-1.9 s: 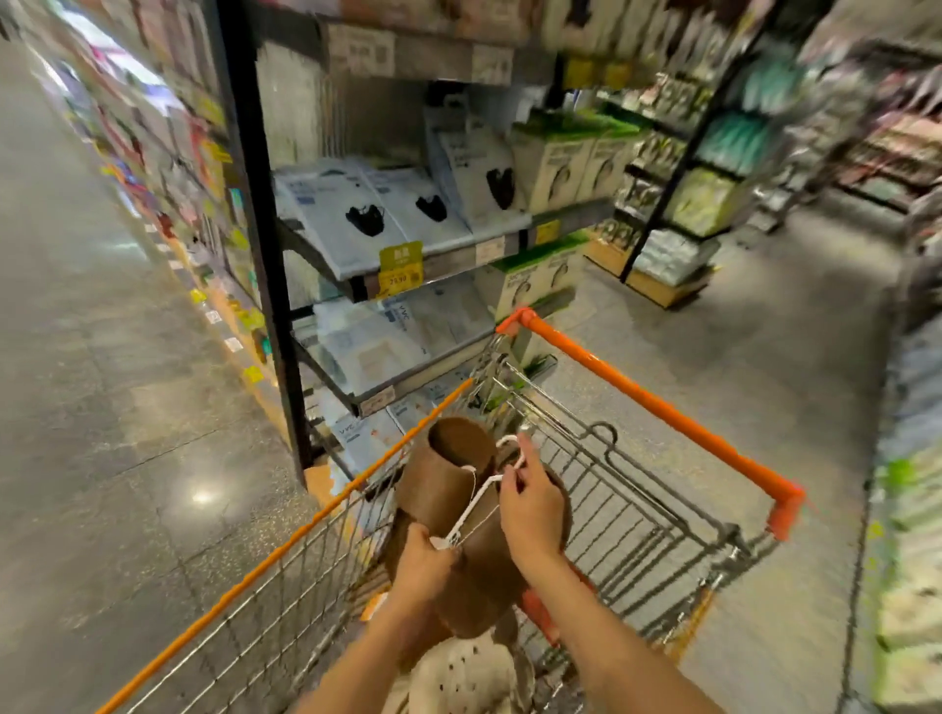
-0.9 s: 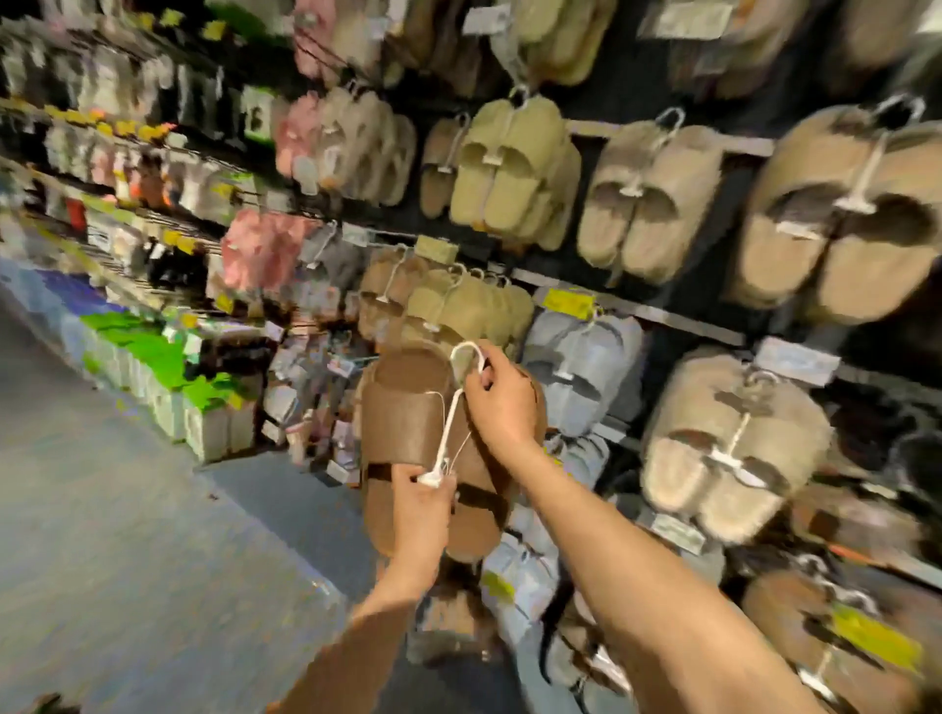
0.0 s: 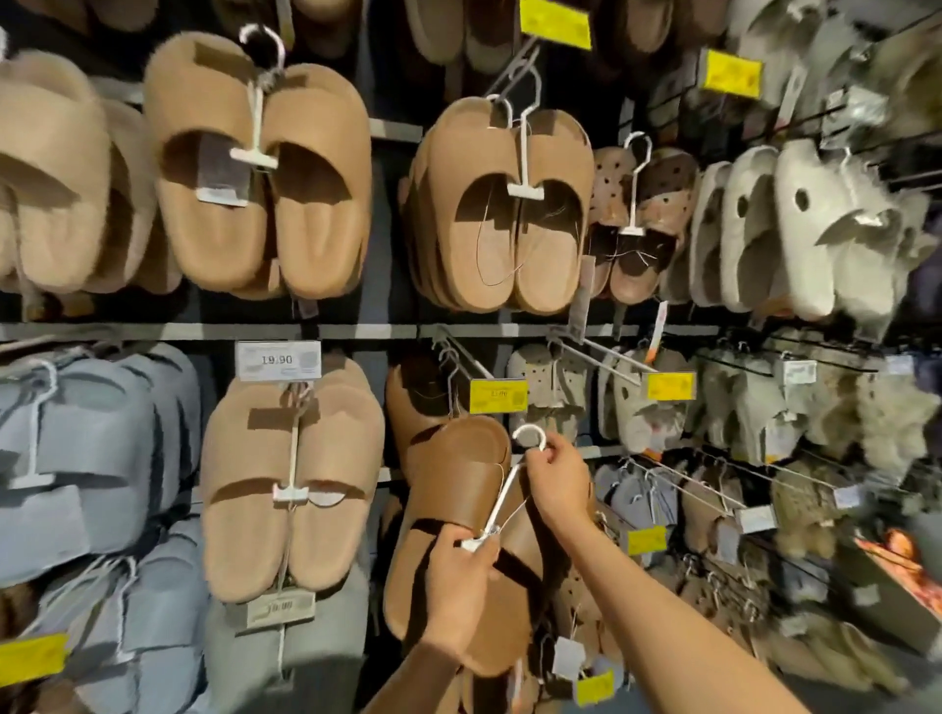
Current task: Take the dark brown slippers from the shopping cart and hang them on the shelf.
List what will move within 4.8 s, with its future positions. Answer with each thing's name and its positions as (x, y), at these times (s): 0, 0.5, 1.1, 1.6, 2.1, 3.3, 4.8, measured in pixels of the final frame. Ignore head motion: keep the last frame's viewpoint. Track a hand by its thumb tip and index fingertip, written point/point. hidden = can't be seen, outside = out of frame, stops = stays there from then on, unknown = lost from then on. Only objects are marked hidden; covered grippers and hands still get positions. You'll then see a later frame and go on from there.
dark brown slippers: (483, 542) (482, 490) (445, 440) (449, 429) stops
left hand: (497, 536)/(487, 542) (499, 471)/(494, 468) (464, 444)/(473, 437) (461, 449)/(469, 446) (388, 472)/(385, 488) unknown
right hand: (538, 449)/(532, 437) (517, 392)/(511, 396) (469, 367)/(464, 363) (472, 371)/(464, 370) (412, 466)/(409, 481) unknown

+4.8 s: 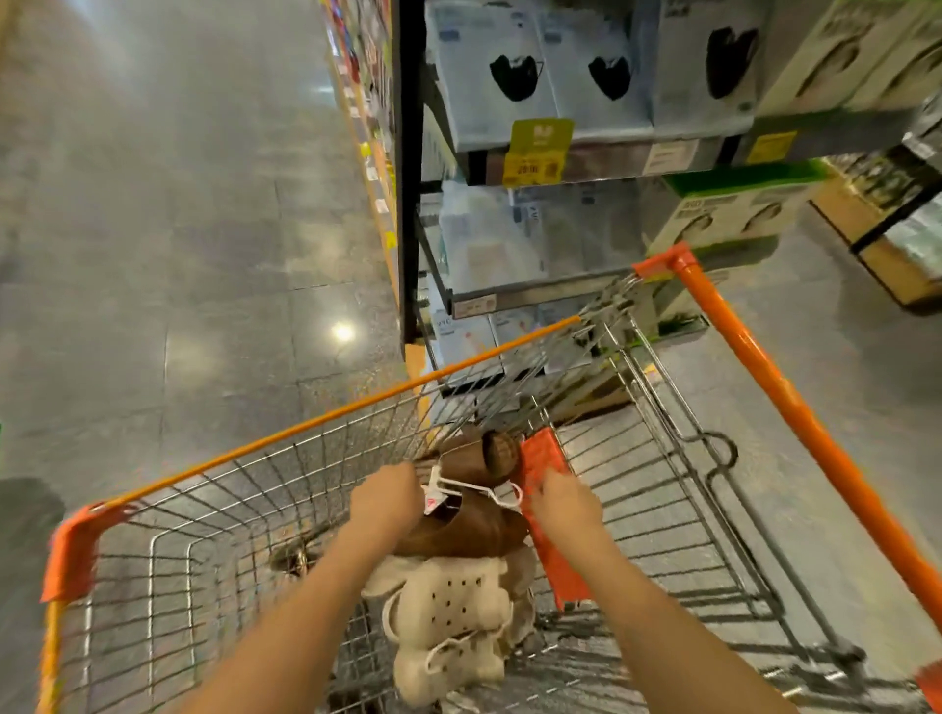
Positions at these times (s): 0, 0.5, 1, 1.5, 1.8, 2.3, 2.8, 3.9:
dark brown slippers: (464, 501) (467, 492) (457, 503) (464, 488) (474, 470) (414, 500) hidden hidden
left hand: (409, 478)/(406, 485) (465, 486)/(439, 462) (467, 493)/(453, 498) (439, 492)/(436, 499) (439, 490)/(441, 500) (358, 472)/(369, 481) outside unknown
right hand: (538, 484)/(545, 482) (513, 484)/(529, 476) (505, 493)/(515, 480) (515, 461)/(509, 447) (497, 418)/(486, 416) (395, 440)/(380, 407) unknown

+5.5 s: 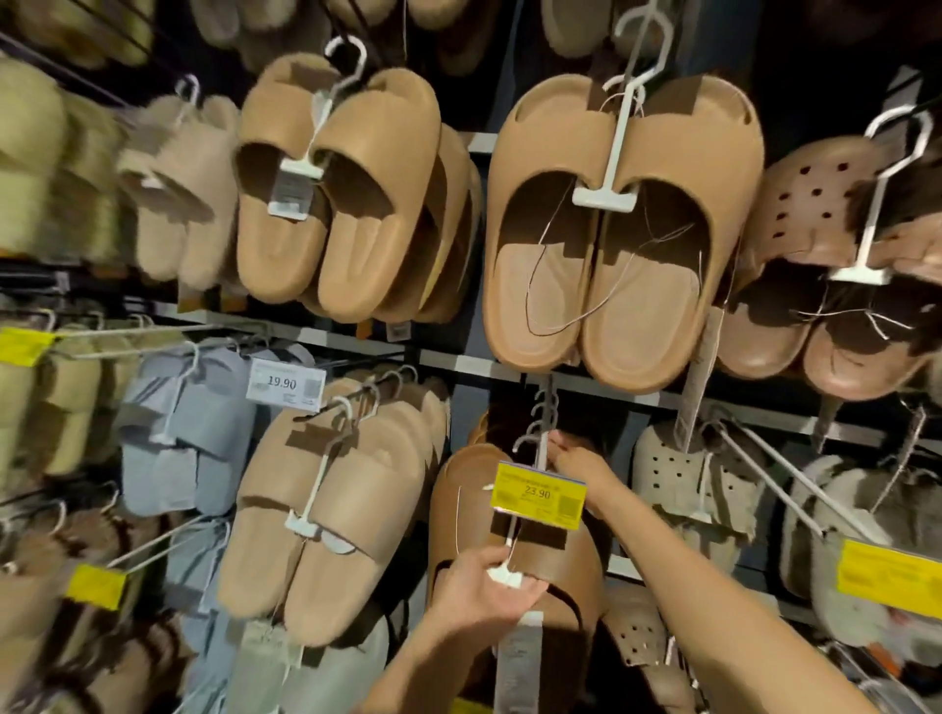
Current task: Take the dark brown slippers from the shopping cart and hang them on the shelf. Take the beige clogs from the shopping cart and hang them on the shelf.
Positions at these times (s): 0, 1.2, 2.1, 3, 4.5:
dark brown slippers: (515, 567) (488, 568) stops
left hand: (521, 529)/(529, 575) outside unknown
right hand: (545, 440)/(539, 439) outside unknown

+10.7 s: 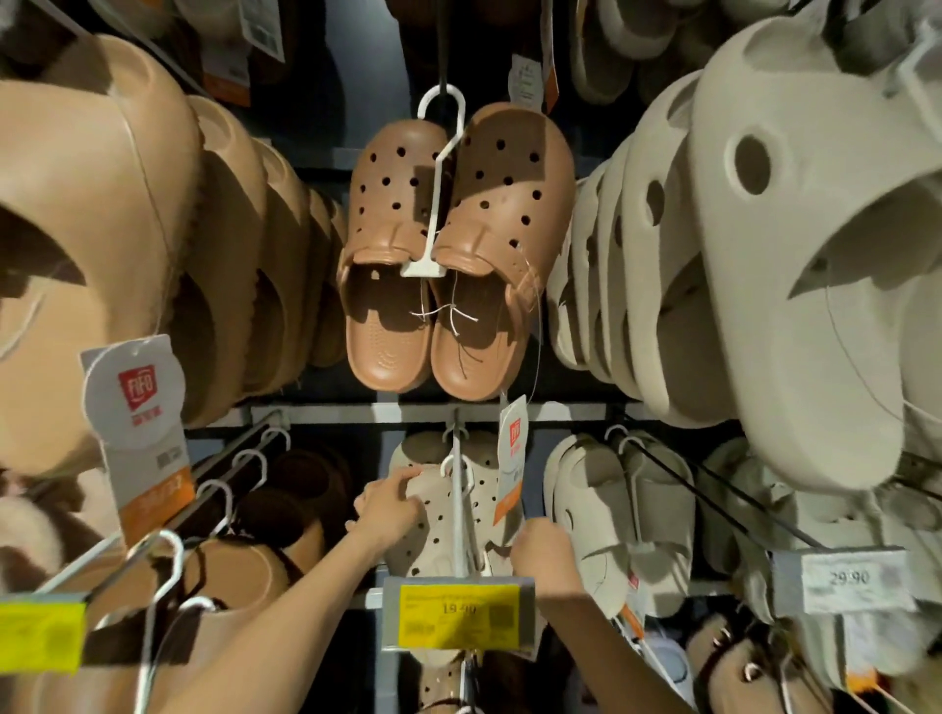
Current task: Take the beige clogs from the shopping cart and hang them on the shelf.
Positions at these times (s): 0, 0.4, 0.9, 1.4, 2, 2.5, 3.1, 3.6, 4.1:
left hand: (413, 500)/(420, 472) (325, 629)/(329, 639) unknown
right hand: (524, 542)/(521, 546) (451, 627)/(442, 642) outside unknown

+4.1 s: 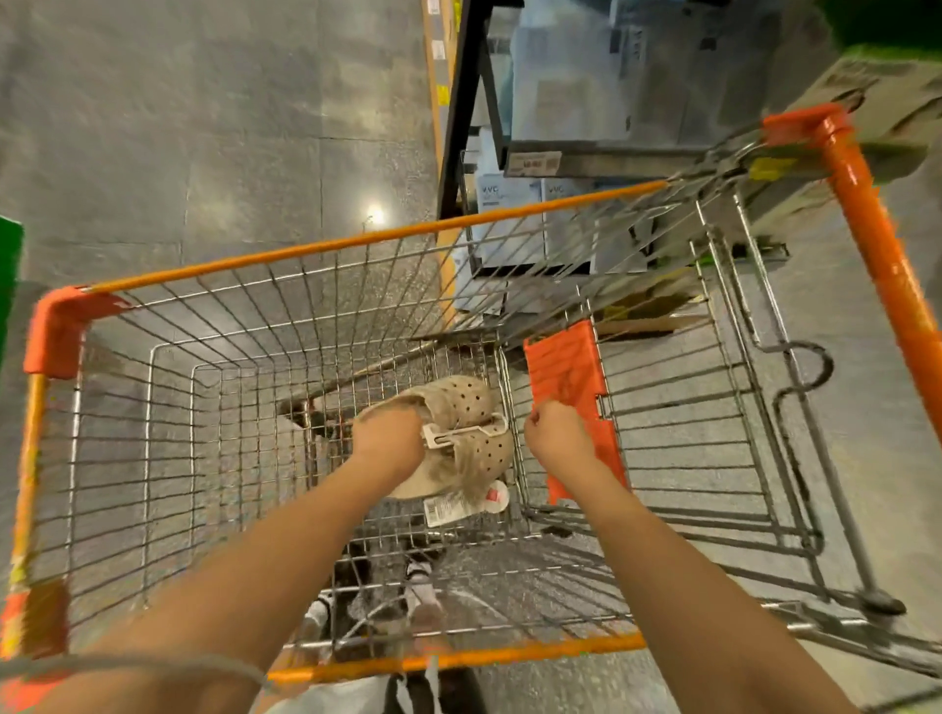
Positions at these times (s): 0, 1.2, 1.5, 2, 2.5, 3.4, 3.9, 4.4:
beige clogs: (442, 437) (436, 447) (439, 449) (475, 449) outside hidden hidden hidden
left hand: (401, 429)/(406, 433) (456, 448)/(425, 422) (430, 462)/(409, 454) (421, 485)/(407, 473) outside unknown
right hand: (535, 419)/(532, 426) (505, 439)/(521, 430) (514, 446)/(518, 420) (543, 464)/(548, 414) outside unknown

